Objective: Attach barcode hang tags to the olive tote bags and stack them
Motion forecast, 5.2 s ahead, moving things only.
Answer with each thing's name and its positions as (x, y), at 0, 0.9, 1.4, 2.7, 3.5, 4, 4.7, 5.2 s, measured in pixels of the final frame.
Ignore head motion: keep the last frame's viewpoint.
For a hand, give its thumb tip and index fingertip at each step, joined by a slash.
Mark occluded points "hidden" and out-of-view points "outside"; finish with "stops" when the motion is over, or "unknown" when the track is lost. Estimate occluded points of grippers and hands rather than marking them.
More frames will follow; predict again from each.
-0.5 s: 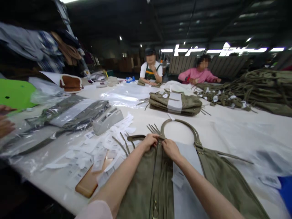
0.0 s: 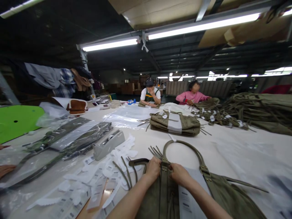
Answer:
gray rectangular barcode hang tag: (185, 198) (172, 195) (169, 183) (167, 187) stops
left hand: (158, 163)/(161, 166) (164, 172)/(163, 172) (163, 170)/(163, 169) (167, 173)/(165, 170) (167, 173)/(167, 174) (164, 175)/(166, 177) stops
right hand: (172, 173)/(169, 171) (173, 181)/(174, 182) (173, 172)/(174, 176) (170, 164)/(170, 167) (167, 166)/(168, 170) (166, 169)/(166, 174) (167, 172)/(164, 176) (166, 171)/(166, 174)

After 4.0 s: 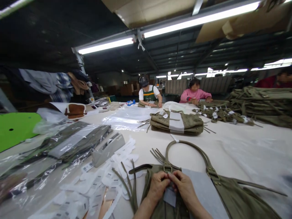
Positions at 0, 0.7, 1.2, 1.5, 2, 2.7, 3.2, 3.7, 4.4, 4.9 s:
gray rectangular barcode hang tag: (170, 196) (170, 199) (171, 198) (171, 198) (172, 197) (172, 199) (172, 199) (173, 200) (171, 204) (179, 206)
left hand: (169, 181)/(171, 183) (169, 181)/(170, 184) (169, 183)/(171, 183) (168, 182)/(171, 182) (167, 182)/(170, 183) (168, 181)/(169, 182) (168, 180)/(169, 182) (170, 179)/(170, 180) (171, 179)/(170, 176) (171, 181)/(170, 178)
right hand: (169, 174)/(171, 179) (171, 179)/(168, 182) (170, 177)/(170, 180) (171, 178)/(170, 180) (170, 177)/(169, 181) (170, 177)/(169, 180) (170, 177)/(169, 180) (171, 176)/(169, 178) (172, 177)/(169, 172) (174, 212)/(169, 194)

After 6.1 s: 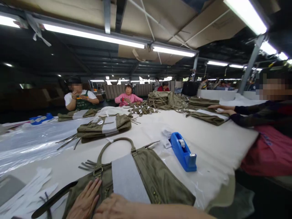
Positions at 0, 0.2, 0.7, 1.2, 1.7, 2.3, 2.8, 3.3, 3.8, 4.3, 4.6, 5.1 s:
glossy white barcode hang tag: hidden hidden (165, 164) (163, 161) (175, 159) (161, 174) (151, 182) (153, 192) (143, 191) (138, 197) (134, 201) (133, 203)
left hand: (96, 198)/(101, 183) (98, 198)/(101, 183) (96, 200)/(99, 184) (98, 198)/(100, 183) (95, 196)/(98, 181) (139, 177)/(139, 169) (125, 190)/(125, 189) (113, 201)/(115, 196) (109, 200)/(113, 197) (110, 199)/(112, 197) (109, 200)/(109, 200) (108, 203)/(110, 202)
right hand: outside/(107, 217) (144, 184)/(143, 182) (162, 172)/(163, 177) (161, 167)/(165, 161) (172, 157)/(167, 152) (157, 172)/(146, 166) (148, 183)/(138, 175) (146, 193)/(136, 189) (142, 196)/(137, 192) unknown

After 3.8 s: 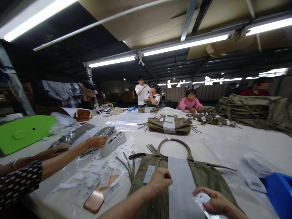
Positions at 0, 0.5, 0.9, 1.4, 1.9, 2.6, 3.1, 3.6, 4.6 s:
glossy white barcode hang tag: (205, 205) (197, 204) (191, 204) (191, 205) (190, 203) (190, 200) (179, 183) (177, 177) hidden
left hand: (169, 182)/(172, 183) (169, 183)/(170, 182) (168, 182)/(168, 183) (168, 184)/(168, 185) (171, 185)/(172, 186) (165, 175)/(163, 176) unknown

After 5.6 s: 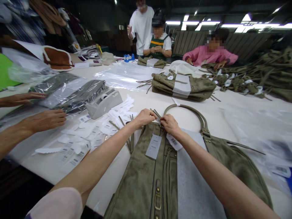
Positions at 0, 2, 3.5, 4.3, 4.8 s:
gray rectangular barcode hang tag: (154, 147) (162, 143) (165, 163) stops
glossy white barcode hang tag: (174, 142) hidden (158, 131) (143, 146) (149, 141)
left hand: (153, 119)/(157, 119) (159, 129)/(155, 127) (165, 144)/(164, 139) (146, 161)/(145, 148) (148, 162)/(148, 148)

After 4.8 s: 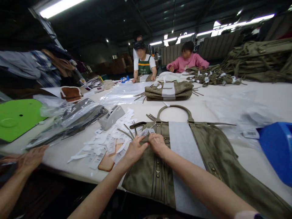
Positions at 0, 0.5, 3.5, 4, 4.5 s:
olive tote bag with white paper band: (185, 163) (185, 163) (184, 122) (175, 80) (175, 80)
glossy white barcode hang tag: (146, 133) (155, 134) stops
left hand: (146, 144)/(146, 137) (145, 156)/(151, 151) (133, 115)/(127, 111) (145, 77)/(141, 79) (179, 154)/(185, 145)
right hand: (152, 140)/(151, 137) (154, 151)/(152, 149) (264, 121)/(266, 107) (224, 72)/(216, 76) outside

